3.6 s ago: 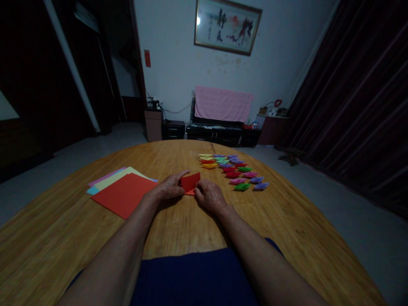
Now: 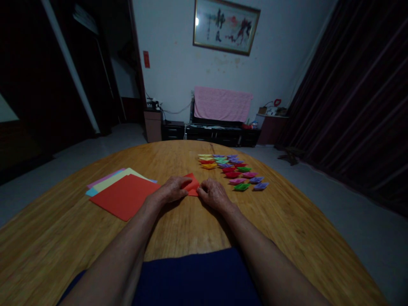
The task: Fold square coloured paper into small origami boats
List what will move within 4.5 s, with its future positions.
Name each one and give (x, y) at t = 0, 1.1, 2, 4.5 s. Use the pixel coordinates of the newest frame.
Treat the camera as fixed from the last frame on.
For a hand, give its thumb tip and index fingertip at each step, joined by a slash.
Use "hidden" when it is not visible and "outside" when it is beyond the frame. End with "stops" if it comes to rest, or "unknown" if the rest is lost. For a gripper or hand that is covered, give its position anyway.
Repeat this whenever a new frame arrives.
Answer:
right hand: (199, 188)/(201, 192) (200, 190)/(200, 189) (199, 188)/(198, 190) (207, 195)/(195, 189)

